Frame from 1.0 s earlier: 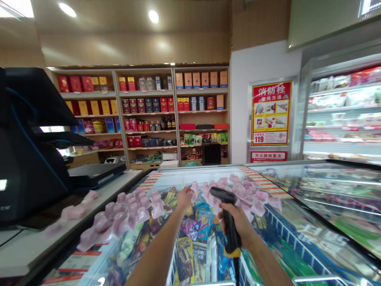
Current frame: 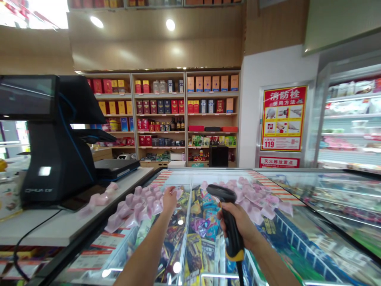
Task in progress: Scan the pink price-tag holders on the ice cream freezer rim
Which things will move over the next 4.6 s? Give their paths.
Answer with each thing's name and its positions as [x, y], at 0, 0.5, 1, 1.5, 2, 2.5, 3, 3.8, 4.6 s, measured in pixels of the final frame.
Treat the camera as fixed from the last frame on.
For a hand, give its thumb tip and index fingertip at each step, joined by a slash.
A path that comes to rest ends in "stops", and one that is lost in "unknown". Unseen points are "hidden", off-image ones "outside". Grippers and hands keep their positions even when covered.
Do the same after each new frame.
black and yellow barcode scanner: [229, 219] [248, 207] [254, 210] [247, 213] [233, 229] [226, 234] [224, 220] [268, 221] [242, 242]
small pink plastic cup pack: [204, 186] [204, 186] [210, 183] [199, 184] [187, 184] [179, 188] [177, 194] [178, 199] hidden
right hand: [222, 204]/[218, 210] [241, 193]/[239, 197] [247, 196]/[247, 203] [242, 197]/[239, 203] [225, 209]/[219, 216] [216, 216]/[215, 228] [214, 205]/[216, 214] [258, 206]/[260, 212] [232, 225]/[231, 233]

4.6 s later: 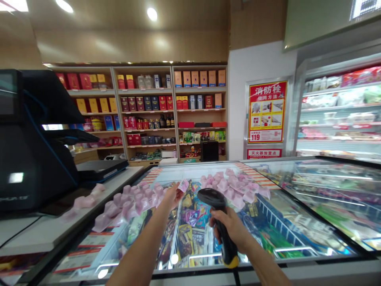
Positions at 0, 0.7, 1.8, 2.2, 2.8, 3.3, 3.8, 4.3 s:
black and yellow barcode scanner: [221, 225] [202, 227] [178, 206] [141, 210] outside [140, 241] [137, 239] [103, 236]
small pink plastic cup pack: hidden hidden hidden hidden [211, 193] [204, 183] [202, 183] [179, 193]
right hand: [213, 211]/[212, 218] [192, 216]/[193, 219] [173, 195]/[173, 197] [159, 201]/[159, 201] [214, 199]/[215, 195] [207, 179]/[207, 181] [205, 180]/[205, 177] [181, 194]/[179, 190]

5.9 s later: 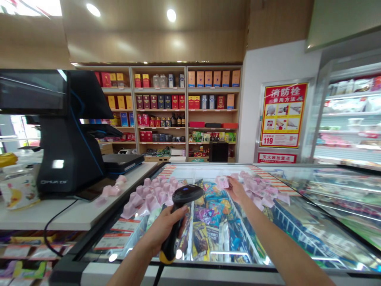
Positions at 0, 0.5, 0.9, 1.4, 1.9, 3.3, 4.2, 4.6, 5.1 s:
black and yellow barcode scanner: [177, 219] [175, 203] [169, 212] [170, 219] [180, 225] [157, 221] [183, 223] [194, 227] [191, 225]
small pink plastic cup pack: [222, 183] [211, 187] [191, 191] hidden hidden hidden hidden hidden hidden
small pink plastic cup pack: hidden hidden hidden [219, 181] [221, 186] [197, 199] hidden hidden hidden
left hand: [188, 205]/[186, 217] [183, 190]/[182, 200] [180, 201]/[177, 210] [181, 207]/[178, 215] [193, 215]/[189, 221] [172, 209]/[165, 220] [197, 214]/[192, 220] [208, 219]/[203, 227] [204, 216]/[199, 222]
right hand: [228, 179]/[227, 177] [213, 183]/[212, 180] [196, 184]/[194, 183] [219, 186]/[219, 181] [225, 184]/[224, 183] [199, 197]/[197, 191] [231, 183]/[230, 184] [234, 181]/[233, 182] [231, 182]/[230, 183]

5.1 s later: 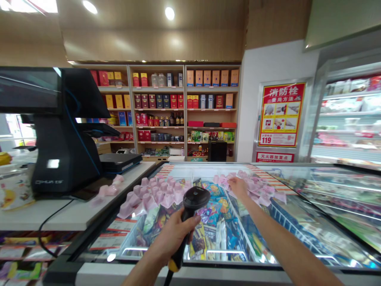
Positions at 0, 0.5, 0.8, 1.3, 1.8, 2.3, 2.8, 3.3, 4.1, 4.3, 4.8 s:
black and yellow barcode scanner: [187, 224] [184, 205] [185, 206] [179, 217] [194, 223] [193, 221] [174, 215] [160, 216] [175, 222] [181, 220] [190, 224]
small pink plastic cup pack: [224, 183] [206, 188] [196, 194] [196, 196] hidden hidden hidden hidden hidden hidden hidden
small pink plastic cup pack: hidden hidden hidden [236, 191] [232, 182] [228, 183] [215, 189] [189, 193] hidden hidden hidden
small pink plastic cup pack: hidden hidden hidden hidden hidden hidden hidden hidden [217, 189] [215, 196] [233, 185]
left hand: [200, 215]/[195, 221] [194, 196]/[190, 204] [194, 194]/[189, 204] [190, 206]/[186, 216] [207, 212]/[201, 220] [205, 209]/[199, 219] [186, 204]/[183, 215] [172, 203]/[168, 215] [188, 208]/[184, 217] [193, 209]/[188, 216] [203, 212]/[196, 220]
right hand: [229, 181]/[228, 182] [212, 190]/[211, 192] [202, 197]/[198, 198] [240, 187]/[241, 186] [237, 181]/[236, 183] [233, 181]/[232, 183] [220, 189]/[218, 190] [187, 197]/[194, 186] [220, 192]/[217, 188] [217, 195]/[213, 191] [235, 182]/[232, 183]

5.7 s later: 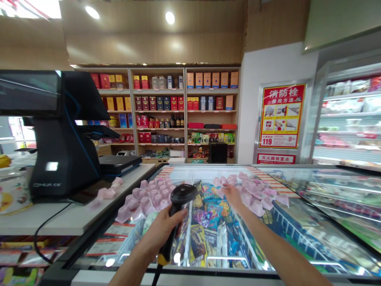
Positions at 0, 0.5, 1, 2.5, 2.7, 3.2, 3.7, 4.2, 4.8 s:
black and yellow barcode scanner: [174, 219] [160, 223] [180, 225] [175, 222] [168, 222] [167, 215] [181, 223] [190, 232] [175, 221]
small pink plastic cup pack: [219, 191] [193, 198] hidden [195, 199] [195, 199] [195, 199] hidden hidden hidden
small pink plastic cup pack: hidden hidden hidden hidden [207, 191] [196, 187] hidden hidden hidden
left hand: [189, 208]/[183, 220] [173, 209]/[168, 222] [193, 212]/[189, 220] [190, 211]/[185, 221] [180, 209]/[176, 221] [179, 205]/[176, 217] [194, 212]/[189, 220] [205, 221]/[198, 229] [189, 208]/[184, 218]
right hand: [223, 188]/[222, 186] [195, 196]/[195, 189] [231, 195]/[229, 192] unknown

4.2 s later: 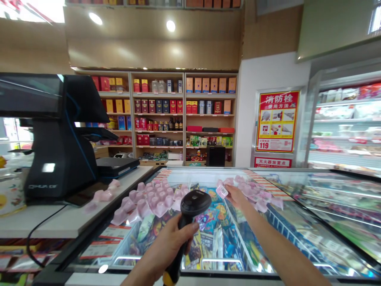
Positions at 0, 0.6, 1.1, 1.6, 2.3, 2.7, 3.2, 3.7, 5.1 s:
black and yellow barcode scanner: [185, 233] [170, 222] [159, 219] [160, 215] [173, 221] [181, 227] [184, 232] [162, 224] [186, 229]
small pink plastic cup pack: [221, 191] [217, 195] [189, 200] hidden hidden hidden hidden hidden hidden
small pink plastic cup pack: hidden hidden hidden hidden hidden [227, 192] [223, 189] [212, 198] hidden
left hand: [199, 221]/[193, 230] [184, 209]/[180, 219] [171, 206]/[166, 220] [172, 206]/[166, 221] [185, 211]/[182, 218] [194, 218]/[189, 229] [198, 223]/[192, 233] [177, 210]/[172, 224] [202, 218]/[195, 227]
right hand: [225, 186]/[224, 187] [219, 191]/[219, 189] [189, 191]/[195, 185] [182, 186]/[187, 182] [215, 189]/[212, 186] [230, 189]/[230, 188] [227, 187]/[227, 186] [214, 194]/[213, 189] [232, 184]/[232, 183]

